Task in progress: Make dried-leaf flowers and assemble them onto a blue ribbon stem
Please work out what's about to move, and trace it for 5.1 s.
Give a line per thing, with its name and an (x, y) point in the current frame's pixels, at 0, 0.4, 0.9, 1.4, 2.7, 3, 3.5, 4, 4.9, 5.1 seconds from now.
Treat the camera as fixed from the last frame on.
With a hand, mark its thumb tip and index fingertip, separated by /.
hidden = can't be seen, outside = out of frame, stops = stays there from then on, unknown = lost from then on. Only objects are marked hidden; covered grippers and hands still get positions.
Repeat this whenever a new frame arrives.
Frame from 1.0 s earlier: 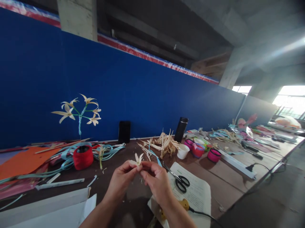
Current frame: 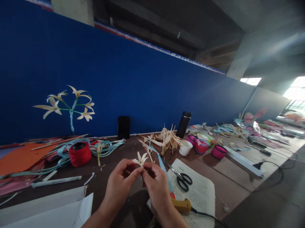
small cream dried-leaf flower: (141, 161) (139, 162) (142, 162) (142, 168) (143, 163) (143, 164) (144, 164) (143, 168) (140, 170) (141, 171)
left hand: (141, 168)/(137, 167) (140, 169)/(137, 169) (139, 170)/(139, 169) (138, 172)/(139, 172) (138, 174)/(142, 170) (138, 175)/(144, 173) (140, 178)/(146, 175) (136, 168)/(135, 168) (131, 160)/(132, 167) (132, 161)/(130, 169)
right hand: (141, 168)/(141, 167) (140, 169)/(140, 167) (141, 169)/(140, 168) (147, 174)/(144, 173) (147, 170)/(144, 168) (147, 169)/(145, 166) (147, 167)/(145, 168) (146, 172)/(145, 170) (141, 174)/(141, 175) (140, 174)/(141, 176)

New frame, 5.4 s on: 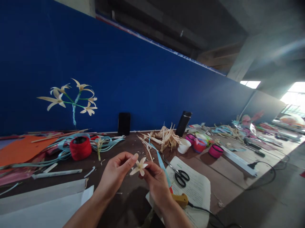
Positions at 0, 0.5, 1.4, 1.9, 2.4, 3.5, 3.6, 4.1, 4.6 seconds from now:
small cream dried-leaf flower: (140, 167) (145, 163) (138, 169) (139, 168) (140, 168) (126, 190) (126, 190) (133, 176) (135, 175)
left hand: (135, 156)/(133, 166) (137, 158)/(133, 167) (134, 157)/(130, 166) (134, 158)/(130, 167) (134, 158)/(129, 167) (134, 175)/(127, 184) (134, 174)/(127, 184) (132, 167)/(128, 176) (134, 169)/(129, 179)
right hand: (141, 170)/(141, 171) (144, 167)/(144, 170) (138, 174)/(139, 177) (140, 173)/(140, 176) (139, 173)/(140, 177) (130, 191)/(129, 195) (130, 190)/(129, 193) (134, 181)/(134, 185) (135, 179)/(135, 183)

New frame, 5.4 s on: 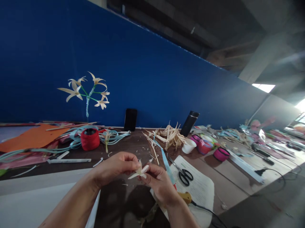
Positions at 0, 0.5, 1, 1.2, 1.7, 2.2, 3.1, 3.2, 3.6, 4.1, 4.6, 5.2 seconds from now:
small cream dried-leaf flower: (140, 172) (142, 166) (153, 154) (153, 155) (152, 157) (153, 157) (150, 155) (149, 155) (151, 161) (150, 157) (148, 155) (148, 154)
left hand: (142, 165)/(137, 171) (141, 155)/(141, 162) (144, 154)/(142, 157) (145, 153)/(145, 160) (147, 157)/(142, 162) (142, 150)/(144, 155) (152, 160)/(150, 161) (152, 160)/(150, 162) (153, 162)/(151, 162) (149, 159)/(148, 159) stops
right hand: (142, 175)/(141, 180) (143, 170)/(143, 174) (156, 161)/(154, 159) (156, 161)/(154, 159) (152, 162)/(152, 164) (155, 161)/(154, 161) (151, 162)/(154, 154) (151, 163)/(154, 154) (151, 165)/(153, 155) (154, 161)/(154, 154) (157, 162)/(155, 162) (154, 162)/(153, 167)

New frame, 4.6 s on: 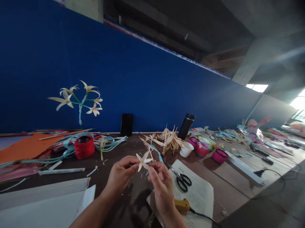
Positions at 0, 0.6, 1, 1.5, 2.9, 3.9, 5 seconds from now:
small cream dried-leaf flower: (142, 161) (143, 160) (143, 160) (144, 161) (140, 158) (143, 162) (121, 149)
left hand: (141, 165)/(141, 164) (142, 166)/(142, 164) (143, 165)/(142, 164) (144, 166)/(142, 165) (140, 163)/(139, 162) (140, 165)/(141, 165) (123, 153)/(121, 151)
right hand: (151, 168)/(149, 168) (148, 169)/(148, 174) (145, 170)/(145, 176) (143, 172)/(142, 177) (152, 167)/(145, 171) (149, 167)/(148, 176) (191, 180)/(189, 180)

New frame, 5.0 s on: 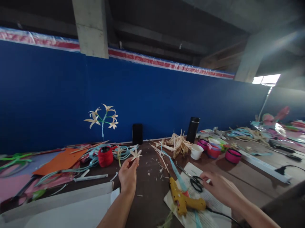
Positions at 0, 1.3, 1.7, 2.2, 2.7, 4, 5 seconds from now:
small cream dried-leaf flower: (136, 155) (158, 169) (157, 169) (156, 168) (155, 167) (154, 163) (152, 164)
left hand: (139, 158)/(136, 157) (159, 173)/(157, 174) (158, 173)/(157, 174) (158, 172)/(156, 173) (158, 171)/(155, 172) (155, 168)/(155, 170) (155, 172)/(155, 171)
right hand: (203, 180)/(202, 180) (157, 162)/(158, 163) (158, 163)/(159, 166) stops

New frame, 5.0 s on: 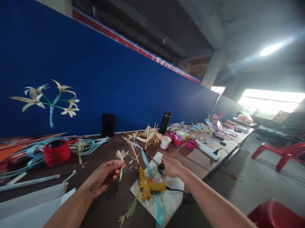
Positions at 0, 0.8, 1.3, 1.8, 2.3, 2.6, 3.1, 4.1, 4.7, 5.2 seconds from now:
small cream dried-leaf flower: (122, 156) (128, 159) (130, 166) (130, 169) (131, 170) stops
black-handled scissors: (160, 166) hidden hidden (147, 181) (150, 183) (148, 182) (151, 181) (156, 181) (160, 179) (161, 180)
left hand: (123, 164)/(124, 164) (127, 163)/(126, 165) (126, 168)/(129, 166) (127, 169)/(130, 166) (128, 170)/(131, 166) (129, 171)/(133, 168) (129, 171)/(133, 169) (131, 171)/(133, 172) stops
right hand: (165, 173)/(162, 164) (158, 192)/(149, 186) (163, 192)/(154, 189) (161, 194)/(152, 189) (161, 195)/(153, 191) (161, 195)/(154, 191) (161, 195)/(154, 191) (162, 197)/(154, 191) (162, 197)/(155, 194) (162, 199)/(155, 195)

